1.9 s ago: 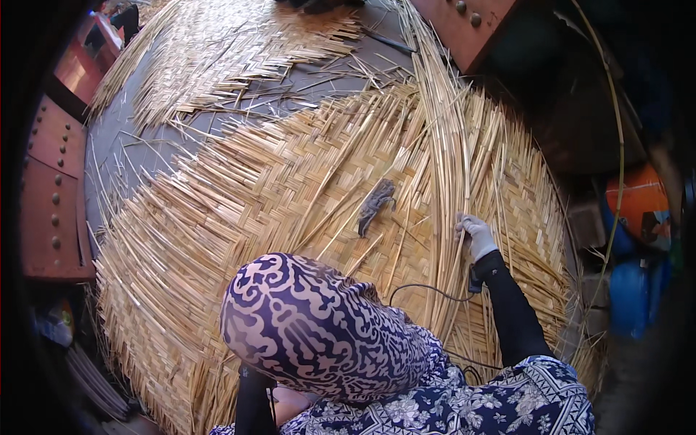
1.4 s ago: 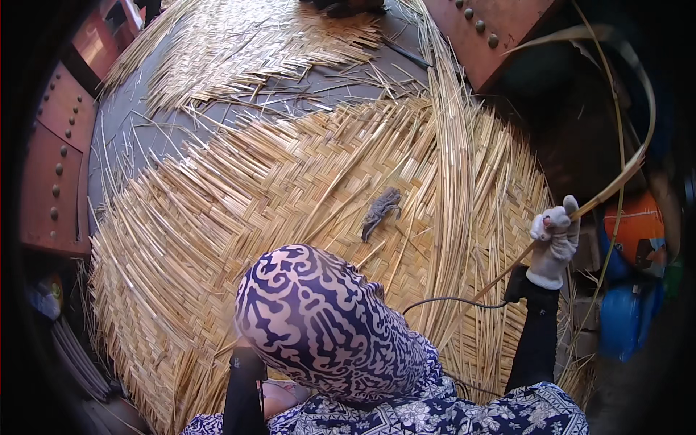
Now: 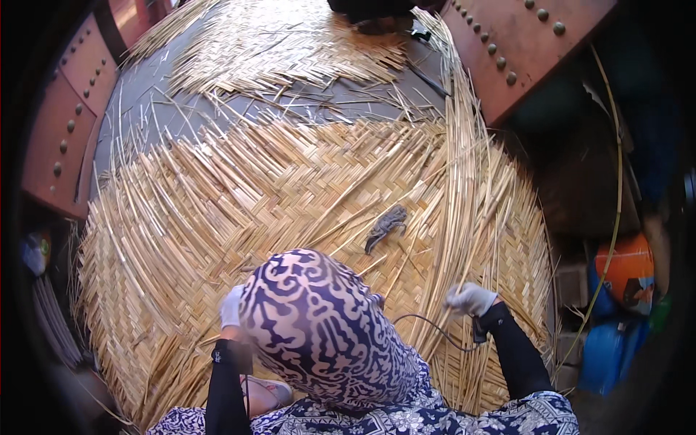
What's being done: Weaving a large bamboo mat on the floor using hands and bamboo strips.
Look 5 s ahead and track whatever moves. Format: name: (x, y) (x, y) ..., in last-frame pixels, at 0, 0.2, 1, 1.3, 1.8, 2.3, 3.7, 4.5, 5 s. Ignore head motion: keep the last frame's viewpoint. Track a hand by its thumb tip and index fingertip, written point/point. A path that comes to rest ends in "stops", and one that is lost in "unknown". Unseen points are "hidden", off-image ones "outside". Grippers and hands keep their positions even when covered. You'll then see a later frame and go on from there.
long flat bamboo strip: (462, 285) (521, 202) outside (361, 55) (316, 55) (346, 68) (148, 208) (60, 283) (66, 296)
right hand: (451, 294)/(449, 295) (521, 198)/(518, 203) outside outside/(375, 2) outside outside (193, 177)/(186, 164) (106, 232)/(105, 221) (93, 254)/(89, 250)

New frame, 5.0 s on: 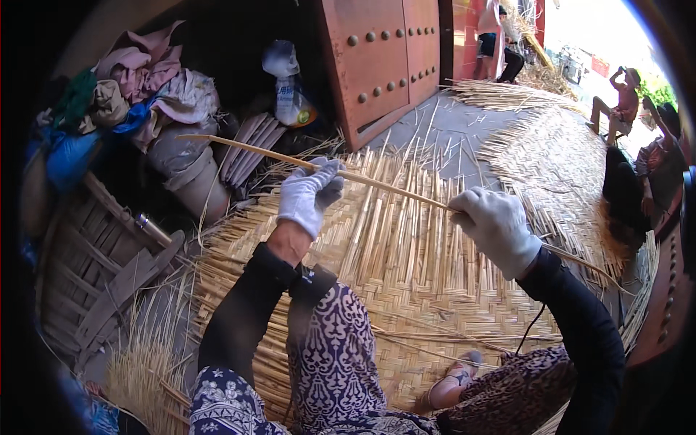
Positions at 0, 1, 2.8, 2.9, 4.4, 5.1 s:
long flat bamboo strip: (394, 189) (369, 247) (455, 247) (453, 245) (423, 230) (416, 222)
left hand: (330, 165)/(329, 161) (323, 228)/(320, 226) (352, 261)/(350, 265) (352, 261)/(350, 265) (362, 220)/(378, 233) (391, 232)/(400, 239)
right hand: (458, 214)/(460, 210) (418, 262)/(423, 262) (449, 261)/(449, 267) (447, 260)/(448, 265) (425, 236)/(414, 239) (423, 243)/(417, 248)

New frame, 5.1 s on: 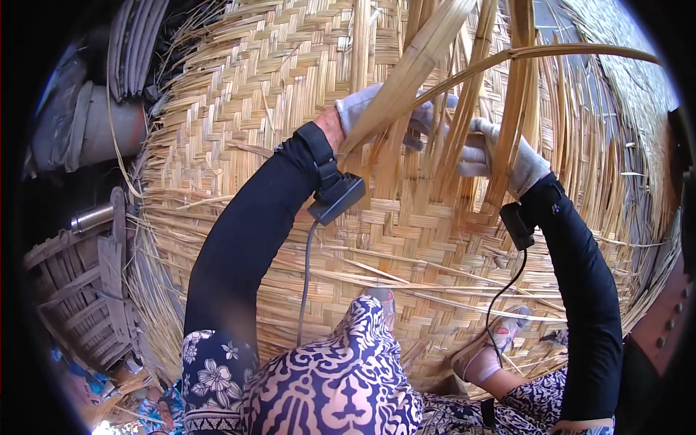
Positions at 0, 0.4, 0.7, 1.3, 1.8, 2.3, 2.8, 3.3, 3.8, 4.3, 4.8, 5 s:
long flat bamboo strip: (468, 74) (433, 106) (376, 115) (387, 133) (407, 126) (416, 134) (406, 126) (398, 174) (361, 160) (358, 181) (352, 181) (387, 194)
left hand: (415, 96)/(433, 106) (371, 53)/(395, 40) (301, 100)/(297, 85) (327, 120)/(326, 117) (346, 104)/(327, 109) (334, 130)/(333, 124) (303, 128)/(303, 126) (313, 154)/(304, 153) (316, 143)/(305, 145) (307, 171)/(303, 172) (300, 177)/(292, 177) (342, 192)/(341, 164)
right hand: (480, 120)/(467, 126) (477, 164)/(463, 157) (478, 161)/(465, 150) (490, 153)/(488, 152) (517, 154)/(521, 153) (554, 171)/(558, 170) (545, 170)/(546, 167) (464, 166)/(459, 152) (455, 174)/(452, 160) (450, 183)/(449, 162) (440, 191)/(432, 165) (444, 210)/(435, 188)

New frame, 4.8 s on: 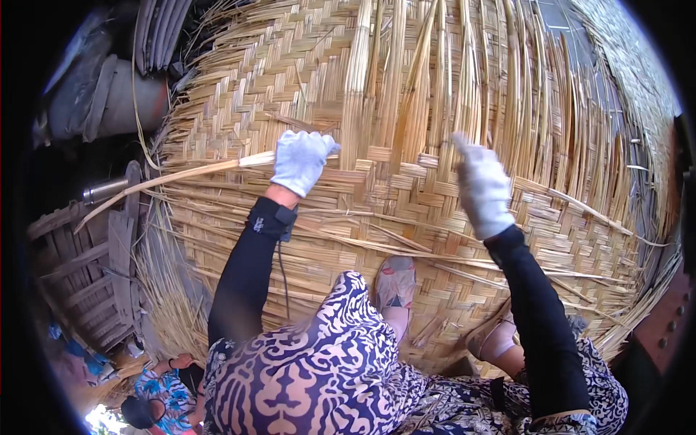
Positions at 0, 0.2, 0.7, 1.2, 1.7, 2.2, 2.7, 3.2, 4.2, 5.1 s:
long flat bamboo strip: (383, 154) (413, 170) (413, 170) (482, 164) (516, 182) (515, 185) (524, 187) (547, 204) (592, 228) (517, 132)
grey pruning shears: (576, 324) (576, 324) (576, 324) (576, 324) (576, 324) (576, 324) (561, 327) (627, 289) hidden (538, 316)
left hand: (334, 149)/(326, 149) (371, 167)/(372, 140) (231, 158)/(243, 96) (479, 196)/(479, 166) (540, 200)/(545, 176) (548, 199)/(540, 194) (546, 194)/(530, 188) (577, 220)/(561, 210) (641, 279)/(641, 260) (550, 169)/(533, 173)
right hand: (463, 166)/(457, 142) (466, 185)/(458, 164) (650, 240)/(644, 224) (600, 206)/(589, 199) (612, 228)/(607, 220) (647, 268)/(647, 259) (560, 327)/(563, 321) (632, 288)/(627, 273) (597, 283)/(593, 273) (582, 191)/(584, 189)

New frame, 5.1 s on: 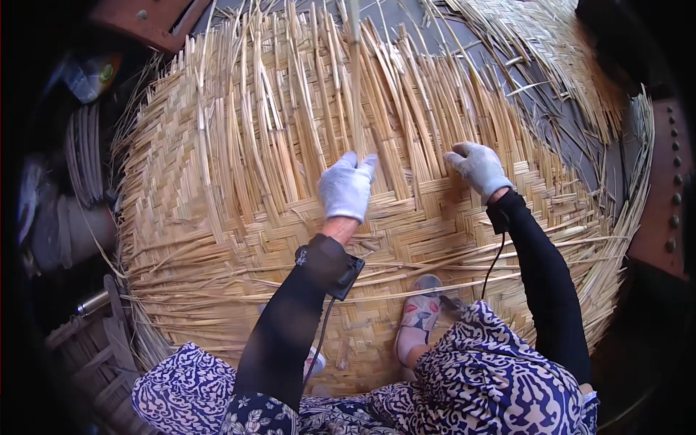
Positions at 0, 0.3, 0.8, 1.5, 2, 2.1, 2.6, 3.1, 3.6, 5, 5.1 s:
long flat bamboo strip: (357, 136) (341, 132) (342, 130) (345, 130) (404, 174) (414, 174) (434, 183) (421, 177) (471, 160) stops
left hand: (377, 160)/(362, 174) (357, 143)/(362, 160) (359, 135)/(367, 142) (375, 142)/(382, 145) (390, 168)/(398, 159) (380, 167)/(386, 156) (406, 153)/(395, 132) (390, 141)/(376, 129) (408, 169)/(393, 152) (404, 175)/(392, 157) (404, 173)/(392, 156)
right hand: (451, 154)/(458, 149) (432, 147)/(449, 141) (438, 148)/(433, 141) (415, 116)/(397, 112) (488, 142)/(490, 136) (475, 145)/(476, 138) (478, 170)/(480, 160) (478, 169)/(475, 162) (402, 132)/(412, 116) (403, 149)/(411, 147) (402, 150)/(412, 147)

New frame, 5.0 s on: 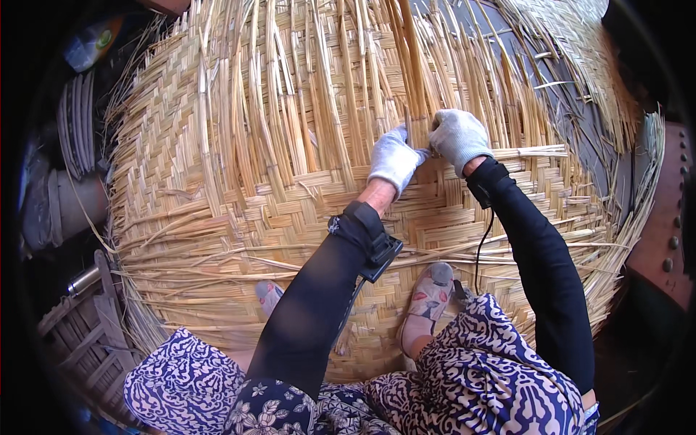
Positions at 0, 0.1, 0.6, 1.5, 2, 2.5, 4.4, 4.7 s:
long flat bamboo strip: (435, 163) (435, 163) (435, 163) (435, 163) (435, 163) (435, 163) (487, 154) (524, 151)
left hand: (429, 156)/(417, 136) (429, 154)/(418, 134) (432, 148)/(413, 139) (419, 154)/(407, 145) (434, 150)/(425, 133) (429, 184)/(391, 131) (468, 171)/(456, 147) (514, 160)/(505, 147)
right hand: (429, 129)/(437, 128) (428, 129)/(437, 128) (438, 125)/(442, 126) (426, 129)/(430, 126) (432, 144)/(436, 134) (431, 145)/(429, 133) (566, 156)/(560, 154) (561, 135)/(548, 126)

